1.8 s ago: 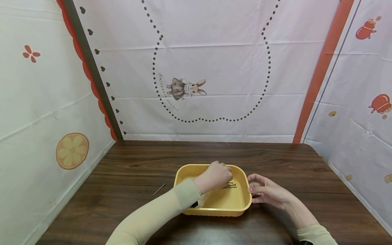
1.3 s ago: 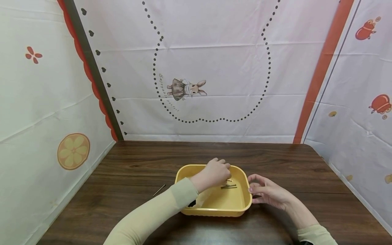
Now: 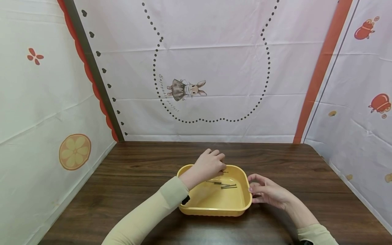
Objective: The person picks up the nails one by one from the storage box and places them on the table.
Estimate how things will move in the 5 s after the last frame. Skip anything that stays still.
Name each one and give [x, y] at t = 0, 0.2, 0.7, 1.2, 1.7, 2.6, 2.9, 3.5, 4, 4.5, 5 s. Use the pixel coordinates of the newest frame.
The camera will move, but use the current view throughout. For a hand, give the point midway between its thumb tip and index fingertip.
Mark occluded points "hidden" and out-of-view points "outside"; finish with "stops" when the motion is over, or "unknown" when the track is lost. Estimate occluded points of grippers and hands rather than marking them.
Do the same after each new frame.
metal nail: [225, 172] [222, 170] [216, 166] [207, 161] [200, 159] hidden hidden hidden hidden hidden [161, 184]
left hand: [221, 173] [218, 171] [214, 168] [205, 162] [198, 161] [174, 169] [170, 172] [162, 176] [159, 179] [156, 186] [156, 188]

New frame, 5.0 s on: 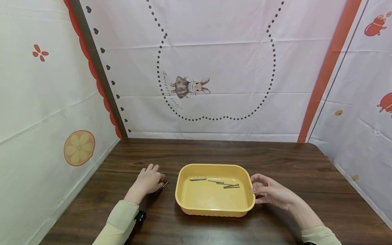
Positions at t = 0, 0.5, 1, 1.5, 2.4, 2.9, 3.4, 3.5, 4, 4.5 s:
left hand: [159, 186] [159, 185] [156, 186] [156, 185] [159, 174] [168, 161] [179, 154] [182, 154] [200, 154] [216, 157]

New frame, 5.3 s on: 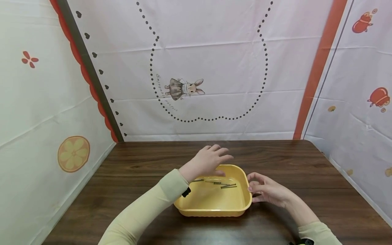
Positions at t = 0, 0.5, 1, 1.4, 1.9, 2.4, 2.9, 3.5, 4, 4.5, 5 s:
left hand: [227, 167] [228, 175] [229, 185] [227, 187] [224, 190] [224, 188] [222, 187] [221, 188] [221, 187] [221, 185] [219, 182]

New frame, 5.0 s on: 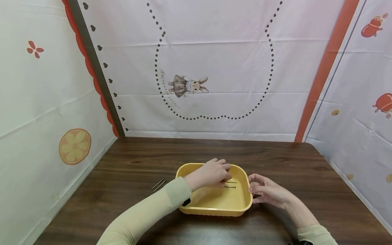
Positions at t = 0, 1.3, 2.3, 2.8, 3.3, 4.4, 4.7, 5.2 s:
metal nail: [231, 182] [219, 171] [215, 160] [210, 157] [204, 156] [181, 158] [174, 161] [167, 164]
left hand: [220, 181] [213, 172] [204, 162] [198, 160] [191, 160] [169, 164] [163, 168] [158, 170]

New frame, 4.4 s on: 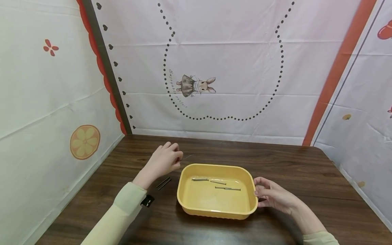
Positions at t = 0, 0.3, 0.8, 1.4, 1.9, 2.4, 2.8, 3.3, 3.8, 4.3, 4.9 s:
metal nail: [187, 157] [180, 160] [173, 163] [165, 170] [163, 173] [163, 177] stops
left hand: [175, 163] [169, 167] [164, 169] [156, 176] [154, 180] stops

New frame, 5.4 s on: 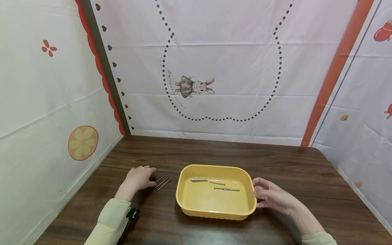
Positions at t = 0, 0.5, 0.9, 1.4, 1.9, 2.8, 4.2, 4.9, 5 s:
left hand: [152, 182] [153, 176] [153, 167] [156, 159] [165, 154] [187, 160] [219, 175] [234, 190] [235, 191]

